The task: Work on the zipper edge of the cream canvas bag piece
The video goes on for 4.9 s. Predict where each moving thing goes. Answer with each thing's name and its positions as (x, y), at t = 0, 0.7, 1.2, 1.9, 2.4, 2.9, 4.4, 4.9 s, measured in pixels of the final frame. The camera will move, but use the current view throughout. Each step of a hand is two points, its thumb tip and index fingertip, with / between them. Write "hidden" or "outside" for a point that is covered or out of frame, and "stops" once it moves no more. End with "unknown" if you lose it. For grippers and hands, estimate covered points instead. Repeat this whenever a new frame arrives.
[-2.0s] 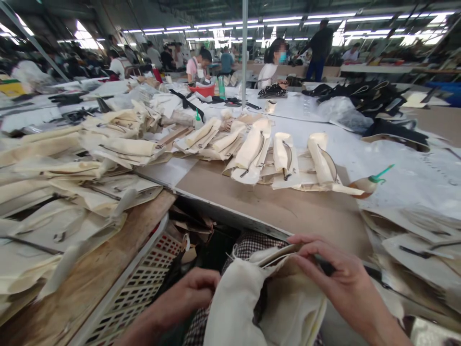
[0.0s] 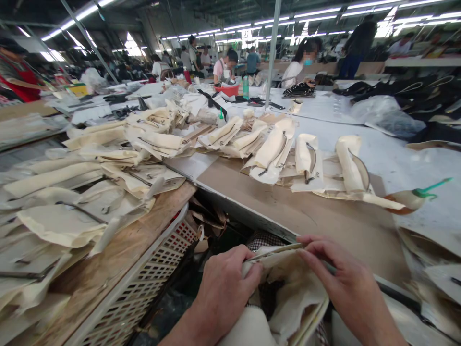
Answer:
cream canvas bag piece: (277, 300) (297, 296) (296, 295) (293, 252) (300, 263) (310, 276) (297, 285) (262, 279)
left hand: (254, 264)/(257, 266) (264, 264)/(261, 278) (264, 267)/(260, 280) unknown

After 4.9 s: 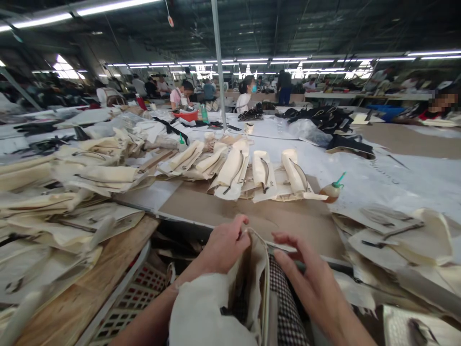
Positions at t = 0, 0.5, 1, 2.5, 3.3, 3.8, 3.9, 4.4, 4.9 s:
cream canvas bag piece: (234, 300) (263, 309) (271, 317) (279, 311) (280, 325) (283, 329) (281, 326) (264, 309) (264, 304)
left hand: (244, 234)/(249, 228) (233, 246)/(238, 252) (244, 277)/(264, 268) (273, 266)/(272, 270) (272, 267)/(272, 270) (272, 271)/(271, 276) (273, 274)/(271, 278) (267, 280)/(264, 275) (257, 263)/(256, 265)
right hand: (279, 253)/(275, 239) (309, 344)/(293, 319) (308, 330)/(292, 318) (297, 293)/(295, 301) (297, 309)/(287, 289) (300, 314)/(290, 291) (300, 312)/(289, 294) (275, 292)/(261, 273) (278, 293)/(265, 275)

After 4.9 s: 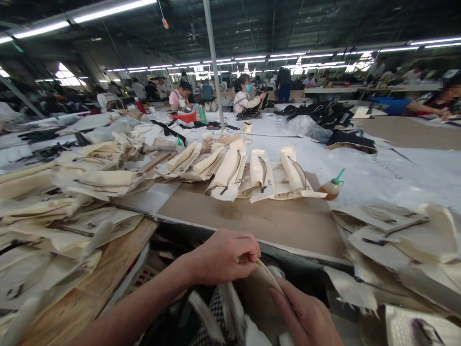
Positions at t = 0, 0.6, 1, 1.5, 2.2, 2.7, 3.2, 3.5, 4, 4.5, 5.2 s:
cream canvas bag piece: (258, 308) (252, 316) (248, 300) (243, 304) (245, 299) (244, 295) (247, 294) (244, 296) (245, 293) stops
left hand: (251, 266)/(249, 268) (252, 276)/(249, 270) (238, 272)/(238, 261) (236, 263)/(237, 270) (230, 261)/(233, 270) (231, 261)/(232, 270) (232, 262)/(235, 271) (231, 262)/(234, 270) (234, 259)/(234, 268) (237, 255)/(233, 260) (233, 261)/(235, 264)
right hand: (273, 296)/(261, 277) (263, 299)/(254, 272) (259, 275)/(247, 264) (260, 277)/(248, 265) (259, 272)/(250, 254) (255, 262)/(249, 263) (257, 261)/(249, 263) (254, 258)/(250, 266) (254, 258)/(252, 267) (254, 259)/(255, 269) (252, 258)/(250, 250)

